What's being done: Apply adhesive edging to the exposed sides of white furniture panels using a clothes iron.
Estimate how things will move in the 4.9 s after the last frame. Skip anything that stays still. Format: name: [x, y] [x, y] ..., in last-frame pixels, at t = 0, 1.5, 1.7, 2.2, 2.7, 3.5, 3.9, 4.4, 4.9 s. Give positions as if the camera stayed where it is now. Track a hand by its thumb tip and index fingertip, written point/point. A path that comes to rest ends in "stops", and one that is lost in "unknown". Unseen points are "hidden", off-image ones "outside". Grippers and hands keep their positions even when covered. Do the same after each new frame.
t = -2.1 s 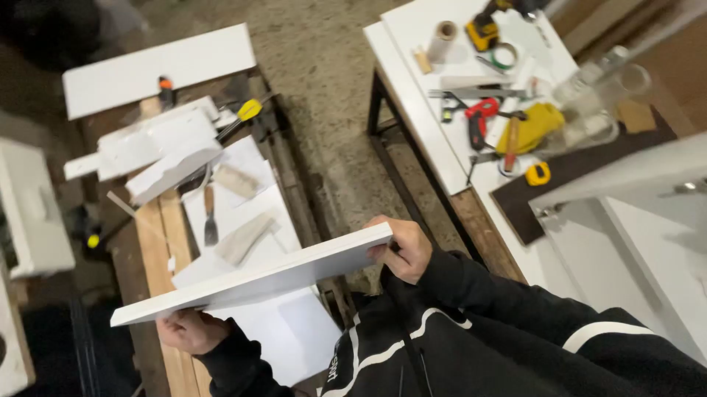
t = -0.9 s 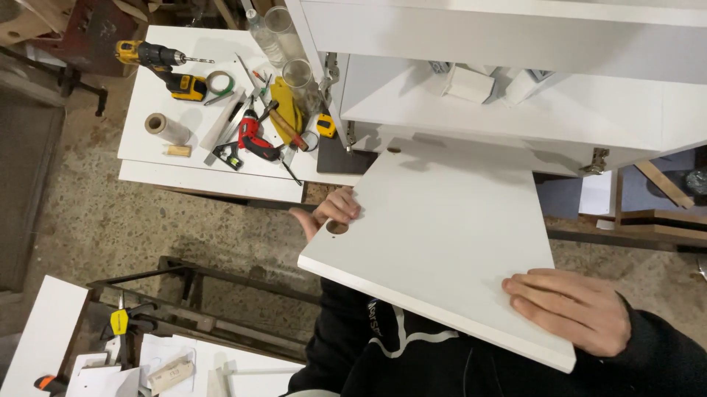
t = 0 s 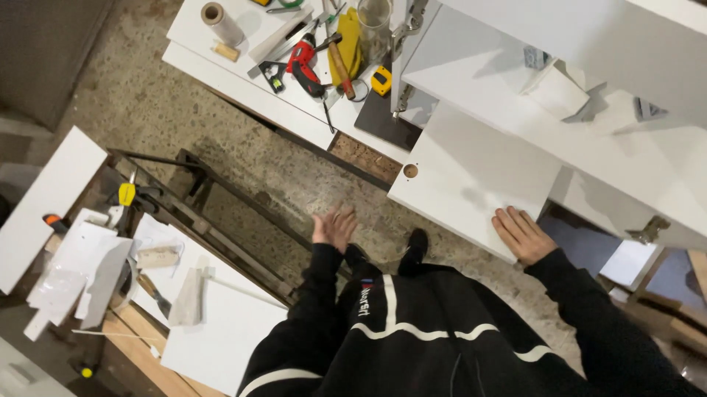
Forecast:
white panel with exposed brown edge: [226, 329] [226, 329] [226, 329] [226, 329] [224, 248] [203, 248] [155, 249] [88, 211] [123, 213]
long grey sanding block: [189, 297] [189, 297] [212, 192] [201, 197] [219, 177] [225, 140] stops
left hand: [311, 213]/[340, 202] [326, 249]/[328, 249] [345, 247]/[347, 247] [362, 239]/[367, 246] [368, 250]/[378, 270] [365, 257]/[376, 259] [312, 251]/[337, 249] [193, 265]/[206, 241] [177, 336]/[161, 307]
right hand: [515, 237]/[495, 215] [259, 184]/[220, 176] [254, 173]/[238, 170] [242, 188]/[208, 197] [242, 173]/[219, 173] [262, 185]/[244, 184] [259, 184]/[228, 187] [191, 159]/[167, 163] [153, 150]/[144, 151]

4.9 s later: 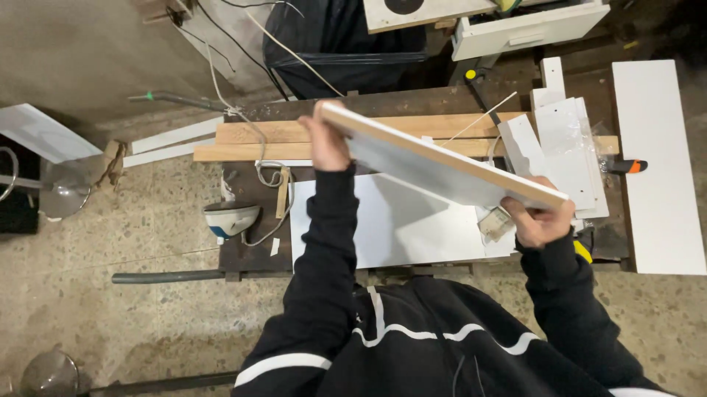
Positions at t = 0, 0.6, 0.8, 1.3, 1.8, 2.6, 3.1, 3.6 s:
white panel with exposed brown edge: [436, 163] [373, 186] [369, 181] [371, 179] [372, 178] [385, 179] [402, 179] [406, 185]
left hand: [298, 121]/[339, 110] [282, 189]/[288, 181] [291, 188]/[285, 178] [298, 185]/[287, 178] [298, 182]/[289, 175] [301, 184]/[293, 177] stops
right hand: [506, 200]/[512, 188] [447, 189]/[446, 173] [445, 185]/[447, 151] [469, 175]/[481, 164] [470, 170]/[480, 169] [472, 172]/[490, 170] [480, 176]/[498, 171] [486, 177]/[510, 172]

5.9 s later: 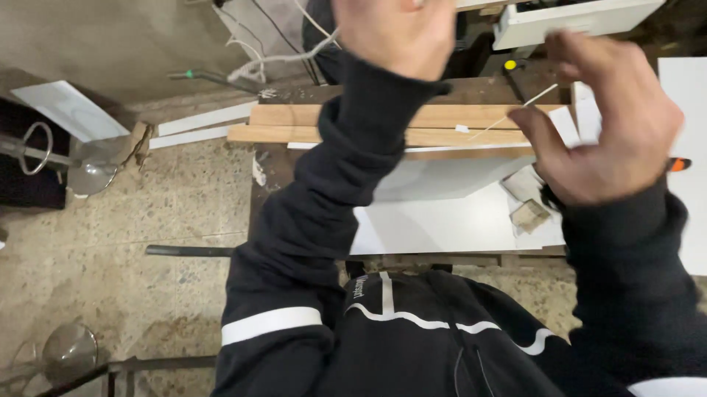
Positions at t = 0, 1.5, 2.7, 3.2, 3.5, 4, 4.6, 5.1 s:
white panel with exposed brown edge: [425, 171] [425, 171] [425, 171] [425, 171] [425, 171] [425, 171] [425, 171] [448, 150]
white and blue clothes iron: hidden [534, 210] [528, 205] hidden hidden hidden hidden [595, 175]
sheet of white paper: [561, 126] [561, 126] [672, 109] [564, 115] [567, 105] [572, 104] [583, 105] [589, 109]
left hand: outside/[425, 5] [507, 236]/[522, 206] [499, 216]/[511, 194] [546, 179]/[543, 153] [542, 158]/[530, 142] [489, 192]/[487, 168] [495, 215]/[501, 187] [551, 136]/[607, 82]
right hand: [527, 107]/[562, 45] [578, 209]/[584, 204] [642, 143]/[648, 144] [579, 156]/[577, 155] [556, 159]/[562, 152] stops

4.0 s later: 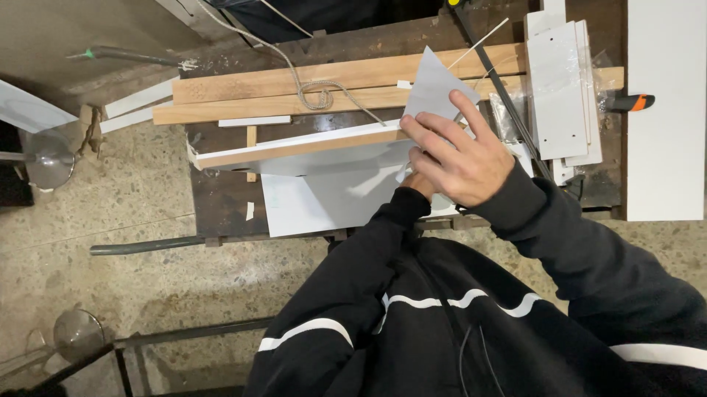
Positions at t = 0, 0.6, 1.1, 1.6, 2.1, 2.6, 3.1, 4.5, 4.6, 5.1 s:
white panel with exposed brown edge: [312, 152] [312, 152] [319, 156] [323, 161] [311, 164] [307, 156] [308, 152] [329, 173] [331, 174] [344, 174]
white and blue clothes iron: hidden hidden [444, 189] [444, 189] [444, 189] [444, 189] [444, 189] [594, 120] [537, 136] [501, 144]
sheet of white paper: [437, 94] [449, 94] [453, 100] [456, 117] [425, 138] [411, 139] [409, 135] [431, 159] [437, 161] [450, 165]
left hand: [423, 169]/[417, 145] [429, 194]/[433, 164] [416, 135]/[438, 80] [422, 150]/[439, 92] [413, 158]/[420, 99] [407, 152]/[403, 127] [404, 146]/[399, 120] [429, 167]/[426, 146] [433, 168]/[431, 145] [444, 175]/[437, 150]
right hand: [425, 158]/[423, 149] [425, 158]/[422, 150] [429, 161]/[426, 152] [444, 163]/[483, 116] [411, 161]/[414, 134] [406, 161]/[414, 137] [394, 197]/[429, 177] [646, 126]/[596, 125] [579, 131]/[558, 148] [536, 120]/[519, 156]

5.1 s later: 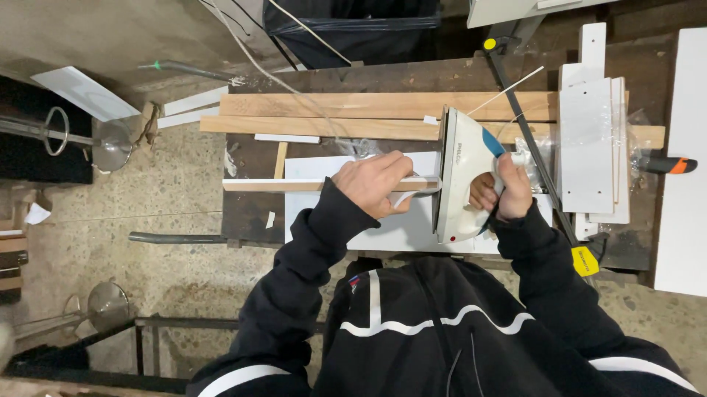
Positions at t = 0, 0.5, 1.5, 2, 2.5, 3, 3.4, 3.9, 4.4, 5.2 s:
white panel with exposed brown edge: [325, 185] [316, 185] [306, 183] [303, 181] [305, 183] [304, 182] [302, 181] stops
white and blue clothes iron: [470, 174] [461, 171] [445, 163] [438, 160] [433, 156] [440, 152] [478, 142] [476, 108] [428, 157] [435, 157]
sheet of white paper: [418, 189] [415, 188] [408, 185] [403, 183] stops
left hand: [409, 197]/[402, 174] [408, 198]/[399, 171] [391, 203]/[382, 172] [386, 199]/[377, 172] [389, 203]/[379, 173] [385, 199]/[383, 167] [375, 178]/[378, 169] [391, 194]/[377, 173] stops
right hand: [511, 154]/[497, 186] [516, 148]/[500, 185] [526, 152]/[504, 188] [526, 153]/[502, 191] [528, 153]/[501, 190] [546, 151]/[503, 187] [612, 158]/[538, 163] [507, 120]/[507, 131] [420, 169]/[430, 157] [443, 179]/[439, 171]

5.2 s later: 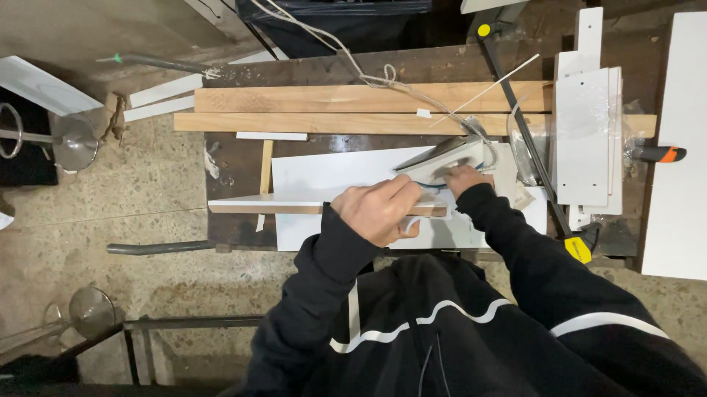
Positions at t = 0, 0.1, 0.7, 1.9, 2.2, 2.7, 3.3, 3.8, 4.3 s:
white panel with exposed brown edge: [325, 206] [322, 207] [317, 207] [314, 214] [314, 214] [314, 201] [310, 196] [313, 199] [311, 203]
sheet of white paper: [433, 213] [430, 211] [427, 210] [424, 217] [424, 217] [420, 207] [417, 185] [417, 190] [420, 185]
left hand: [417, 221]/[408, 198] [418, 221]/[406, 199] [411, 221]/[405, 199] [409, 224]/[400, 207] [408, 225]/[399, 207] [410, 245]/[424, 179] [411, 211]/[419, 185] [413, 209]/[417, 191] [412, 211]/[417, 194]
right hand: [449, 183]/[445, 174] [457, 166]/[453, 159] [402, 296]/[403, 266] [435, 223]/[436, 217] [436, 223]/[438, 217] [437, 207]/[442, 193] [420, 210]/[434, 190] [431, 208]/[438, 191] [439, 212]/[441, 197]

